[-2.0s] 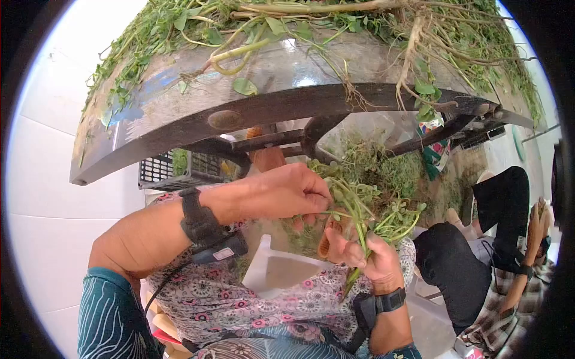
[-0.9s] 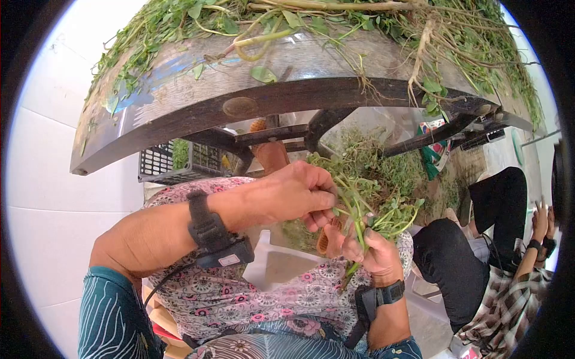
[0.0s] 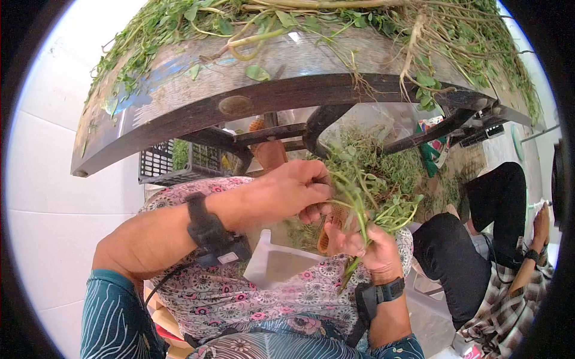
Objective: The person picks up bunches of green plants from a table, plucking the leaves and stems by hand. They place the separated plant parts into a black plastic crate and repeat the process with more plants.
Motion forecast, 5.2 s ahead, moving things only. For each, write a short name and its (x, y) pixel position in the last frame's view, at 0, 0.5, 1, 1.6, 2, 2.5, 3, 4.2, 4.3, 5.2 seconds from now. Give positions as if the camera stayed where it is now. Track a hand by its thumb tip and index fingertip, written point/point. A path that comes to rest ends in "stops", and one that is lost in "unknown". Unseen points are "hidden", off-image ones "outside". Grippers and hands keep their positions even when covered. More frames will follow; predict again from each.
bunch of leafy green stems: (367, 220) (379, 206) (379, 205) (387, 217) (399, 257) (428, 305) (443, 323) (461, 279) (467, 256) (471, 290)
handful of plucked green leaves: hidden hidden hidden hidden hidden (317, 205) hidden (287, 145) hidden hidden
left hand: (328, 195)/(329, 198) (324, 196)/(332, 199) (325, 201)/(325, 211) (306, 193)/(308, 194) (315, 190)/(314, 183) (328, 183)/(349, 173) (366, 221)/(410, 199) (308, 84)/(343, 75) (320, 84)/(366, 77) (353, 204)/(356, 185)
right hand: (370, 223)/(351, 221) (399, 215)/(382, 216) (395, 216)/(376, 214) (394, 234)/(380, 233) (385, 281)/(384, 273) (426, 316)/(423, 303) (444, 294)/(444, 279) (457, 261)/(462, 242) (452, 261)/(461, 243) (479, 252)/(481, 238)

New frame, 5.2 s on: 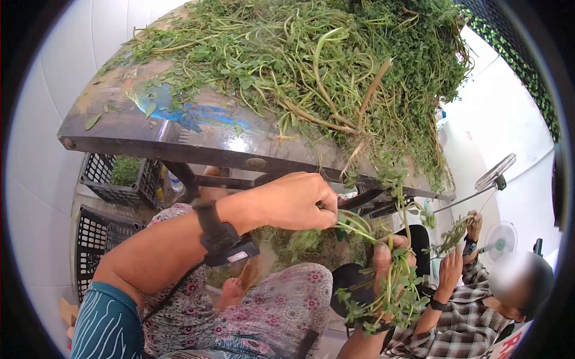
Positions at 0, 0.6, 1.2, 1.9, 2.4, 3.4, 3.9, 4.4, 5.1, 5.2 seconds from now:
bunch of leafy green stems: (382, 258) (374, 271) (380, 272) (373, 272) (409, 268) (414, 273) (384, 265) (371, 277) stops
handful of plucked green leaves: hidden hidden (314, 225) (309, 221) (305, 217) (308, 230) (314, 229) (315, 243) stops
left hand: (329, 222)/(325, 218) (329, 207)/(327, 202) (334, 209)/(342, 211) (326, 235)/(326, 231) (329, 206)/(329, 212) (315, 221)/(323, 225) (334, 212)/(332, 221) (333, 235)/(348, 227) (345, 227)/(344, 232) (345, 227)/(344, 230)
right hand: (381, 244)/(382, 245) (367, 265)/(374, 263) (374, 270)/(382, 263) (365, 267)/(373, 264) (415, 265)/(404, 269) (399, 257)/(397, 252) (361, 270)/(361, 259) (346, 303)/(342, 295) (373, 287)/(367, 289) (366, 291)/(358, 293)

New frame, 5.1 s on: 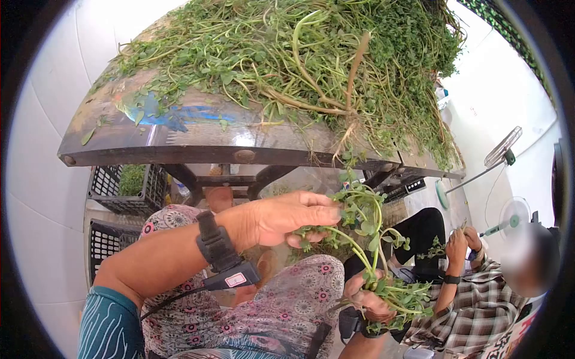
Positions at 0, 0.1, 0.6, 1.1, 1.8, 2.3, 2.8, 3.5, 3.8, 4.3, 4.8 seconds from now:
bunch of leafy green stems: (376, 265) (373, 264) (376, 268) (382, 277) (404, 285) (405, 255) (358, 247) (366, 257) (368, 260) (366, 254) (355, 251)
handful of plucked green leaves: (308, 236) (306, 233) (305, 240) (299, 219) (291, 188) (304, 245) hidden hidden hidden hidden hidden
left hand: (340, 212)/(342, 218) (340, 212)/(342, 216) (330, 224)/(335, 229) (314, 214)/(307, 212) (310, 169)/(305, 184) (337, 223)/(331, 236) (327, 239)/(317, 244) (324, 258)/(305, 257) (321, 260)/(302, 258) (334, 242)/(332, 248) (329, 245)/(327, 246)
right hand: (382, 275)/(375, 278) (374, 280)/(365, 283) (375, 272)/(378, 279) (371, 297)/(361, 294) (394, 295)/(386, 292) (389, 253)/(384, 244) (339, 241)/(344, 238) (370, 253)/(360, 256) (381, 259)/(372, 256) (368, 255)/(358, 249) (347, 251)/(348, 244)

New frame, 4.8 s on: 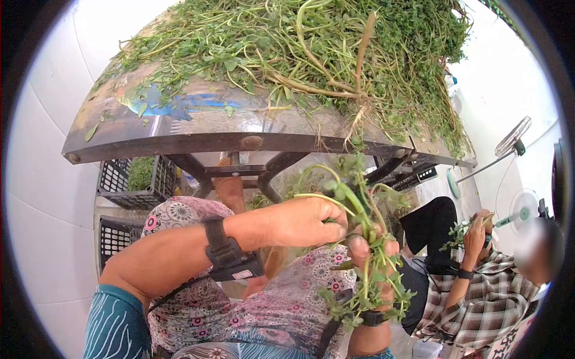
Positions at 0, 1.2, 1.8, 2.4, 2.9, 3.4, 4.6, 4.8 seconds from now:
bunch of leafy green stems: (368, 241) (367, 238) (364, 236) (344, 251) (370, 256) (396, 248) (411, 233) (403, 232)
handful of plucked green leaves: hidden (77, 200) (109, 179) hidden hidden hidden hidden hidden
left hand: (342, 234)/(339, 235) (71, 180)/(74, 185) (105, 165)/(108, 166) (129, 190)/(139, 200) (250, 187)/(262, 176) (332, 170)/(340, 154) (297, 153)/(309, 153) (316, 154)/(328, 166)
right hand: (360, 240)/(362, 233) (359, 247)/(347, 247) (351, 245)/(339, 234) (326, 259)/(324, 243) (357, 267)/(347, 247) (380, 266)/(370, 249) (407, 250)/(397, 240) (401, 252)/(388, 243)

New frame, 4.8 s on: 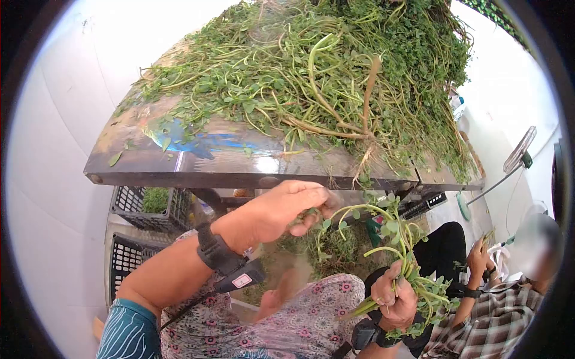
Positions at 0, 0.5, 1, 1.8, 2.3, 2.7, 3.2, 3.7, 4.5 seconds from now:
bunch of leafy green stems: (404, 262) (397, 265) (427, 264) (421, 266) (423, 265) (430, 267) (427, 260) (420, 256) (374, 258)
handful of plucked green leaves: (307, 216) (314, 235) (304, 258) (304, 246) hidden hidden hidden hidden hidden
left hand: (326, 195)/(336, 205) (338, 218)/(344, 233) (331, 243)/(321, 258) (327, 235)/(328, 241) (323, 245)/(325, 250) (321, 248)/(322, 251) (323, 253)/(324, 259) (328, 252)/(326, 258) (333, 246)/(327, 255)
right hand: (402, 280)/(390, 272) (391, 276)/(381, 268) (429, 264)/(423, 256) (419, 266)/(413, 257) (422, 263)/(418, 253) (431, 261)/(429, 251) (430, 247)/(427, 241) (423, 240)/(420, 239) (357, 256)/(352, 240)

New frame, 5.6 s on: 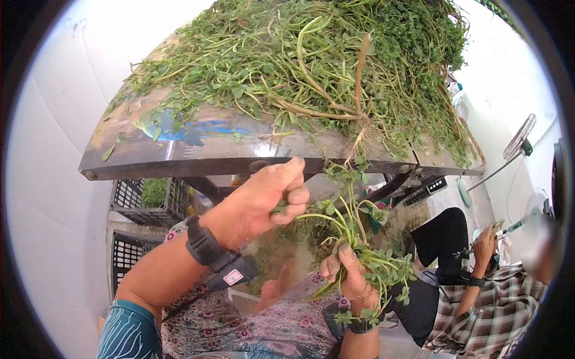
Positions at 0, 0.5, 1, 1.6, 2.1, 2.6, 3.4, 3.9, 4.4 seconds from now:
bunch of leafy green stems: (361, 244) (362, 247) (362, 250) (359, 252) (393, 252) (373, 254) (348, 265) (360, 258) (363, 261)
left hand: (303, 163)/(296, 186) (317, 191)/(315, 192) (325, 187)/(333, 200) (332, 207)/(314, 226) (316, 210)/(307, 221) (311, 196)/(317, 200) (330, 221)/(323, 225) (324, 223)/(330, 213) (314, 230)/(327, 216)
right hand: (342, 247)/(334, 253) (342, 248)/(340, 258) (342, 251)/(340, 253) (344, 251)/(342, 260) (382, 243)/(379, 249) (360, 259)/(356, 249) (336, 285)/(328, 277) (362, 262)/(348, 255) (359, 263)/(358, 255)

